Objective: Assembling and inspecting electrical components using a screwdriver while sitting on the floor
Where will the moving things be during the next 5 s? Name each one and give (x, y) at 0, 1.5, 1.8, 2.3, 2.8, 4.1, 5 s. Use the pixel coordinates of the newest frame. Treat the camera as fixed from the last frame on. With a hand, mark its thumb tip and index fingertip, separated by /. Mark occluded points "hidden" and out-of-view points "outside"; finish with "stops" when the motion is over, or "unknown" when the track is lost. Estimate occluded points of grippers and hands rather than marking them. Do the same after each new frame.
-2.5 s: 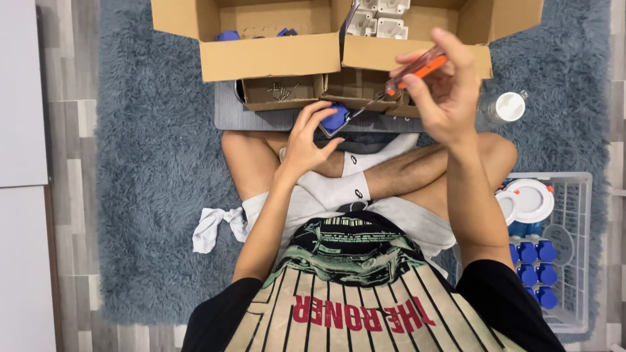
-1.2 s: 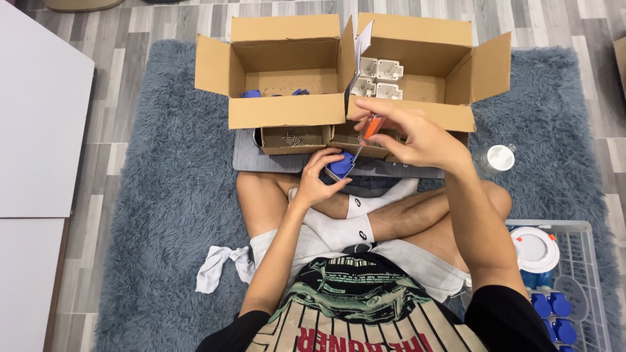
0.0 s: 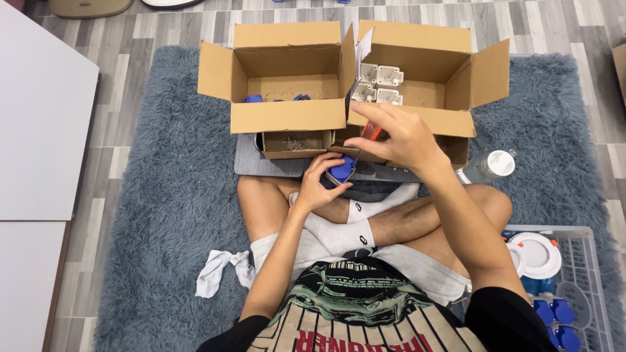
left hand: (350, 185)/(344, 162) (349, 185)/(343, 162) (349, 185)/(343, 162) (349, 186)/(343, 162) (350, 187)/(343, 163) (349, 188)/(341, 165) (330, 166)/(316, 151)
right hand: (348, 140)/(347, 103) (348, 142)/(347, 107) (364, 145)/(348, 110) (351, 144)/(348, 112) (370, 151)/(352, 123) (371, 130)/(392, 109) (367, 130)/(383, 115)

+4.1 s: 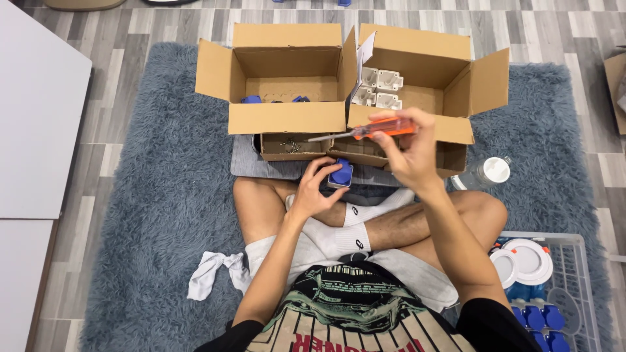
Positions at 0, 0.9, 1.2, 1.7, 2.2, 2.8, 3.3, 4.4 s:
orange-handled screwdriver: (372, 130) (361, 132) (381, 130) (384, 132) (392, 136) (397, 139) (404, 133) (370, 129)
small metal screw: hidden hidden (302, 134) (307, 137) (304, 141) (312, 151) (357, 160) hidden
left hand: (349, 190)/(342, 167) (331, 167)/(317, 152) (309, 144)/(300, 127) (305, 139)/(307, 135) (301, 145)/(298, 142) (308, 153)/(303, 151) (345, 181)/(337, 157) (351, 182)/(342, 165)
right hand: (374, 133)/(396, 112) (370, 132)/(386, 118) (403, 128)/(423, 115) (411, 128)/(429, 115) (427, 132)/(443, 121) (424, 138)/(446, 123) (411, 128)/(432, 98) (356, 131)/(362, 93)

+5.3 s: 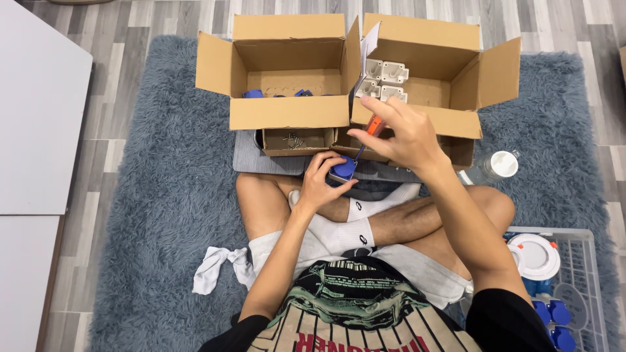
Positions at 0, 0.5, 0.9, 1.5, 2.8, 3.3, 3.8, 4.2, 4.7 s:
right hand: (354, 131)/(359, 97) (361, 138)/(356, 104) (356, 141)/(352, 105) (346, 136)/(353, 109) (361, 144)/(354, 111) (372, 141)/(350, 107) (353, 137)/(356, 104) (374, 141)/(350, 111) (355, 133)/(360, 105)

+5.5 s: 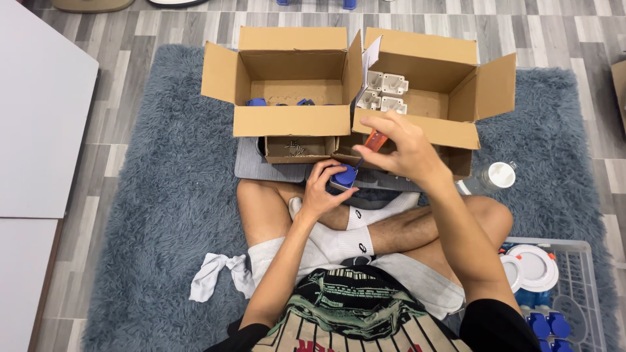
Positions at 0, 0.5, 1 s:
right hand: (358, 147)/(360, 118) (381, 150)/(366, 114) (357, 140)/(371, 117)

